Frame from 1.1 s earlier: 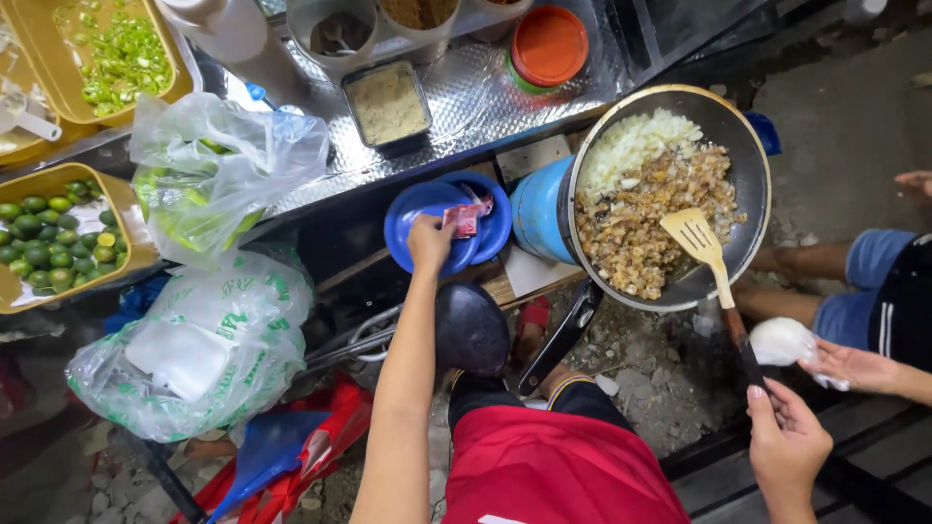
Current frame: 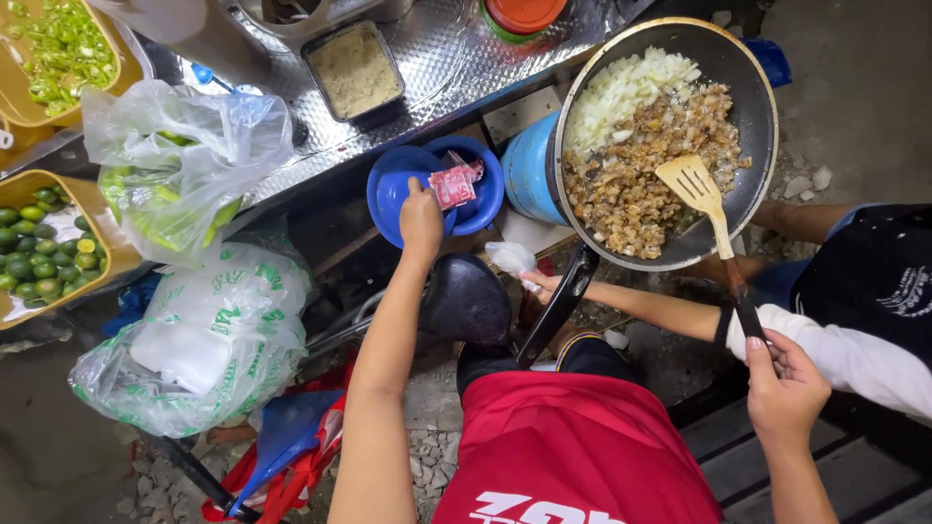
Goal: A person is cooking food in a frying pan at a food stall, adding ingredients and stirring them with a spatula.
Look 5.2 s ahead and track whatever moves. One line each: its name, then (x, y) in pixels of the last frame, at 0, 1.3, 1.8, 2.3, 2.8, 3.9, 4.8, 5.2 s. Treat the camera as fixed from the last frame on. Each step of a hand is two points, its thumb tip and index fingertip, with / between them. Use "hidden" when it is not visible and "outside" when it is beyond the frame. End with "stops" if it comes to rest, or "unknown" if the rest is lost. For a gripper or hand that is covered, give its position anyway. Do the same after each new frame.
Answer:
slotted spatula with dark handle: (725, 250) (786, 274) (753, 253) (783, 257) (862, 274) (801, 264) (786, 118) (761, 170)
round blue plastic lid: (408, 196) (458, 185) (472, 203) stops
left hand: (429, 199)/(430, 210) (469, 200)/(472, 178) (596, 338)/(553, 309) (575, 333)/(543, 314) (577, 340)/(546, 321) stops
right hand: (755, 341)/(764, 330) (858, 381)/(868, 358) (830, 325)/(827, 302) (853, 317)/(853, 290) outside (899, 317)/(890, 289) outside/(917, 42) (913, 108)/(897, 115)

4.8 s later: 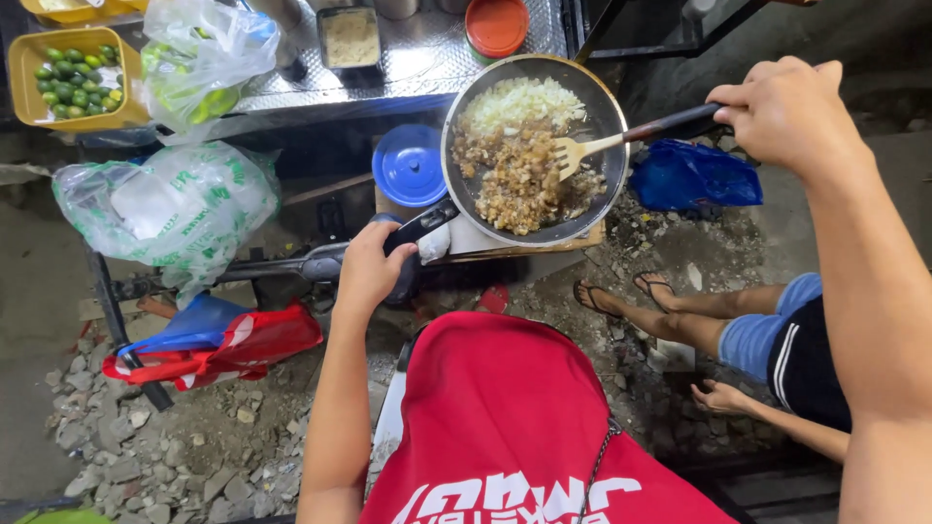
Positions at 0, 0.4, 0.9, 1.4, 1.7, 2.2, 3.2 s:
slotted spatula with dark handle: (623, 138) (578, 156) (580, 160) (571, 187) (603, 209) (606, 188) (619, 247)
left hand: (413, 246)/(400, 229) (413, 245)/(402, 228) (411, 246)/(400, 229) (412, 244)/(398, 226) (410, 246)/(398, 228) (411, 245)/(399, 228) (397, 191)/(396, 193)
right hand: (729, 103)/(714, 102) (675, 130)/(673, 138) (674, 154)/(677, 158) (640, 221)/(656, 225) (672, 250)/(689, 262) (675, 223)/(689, 239) (668, 322)/(679, 304)

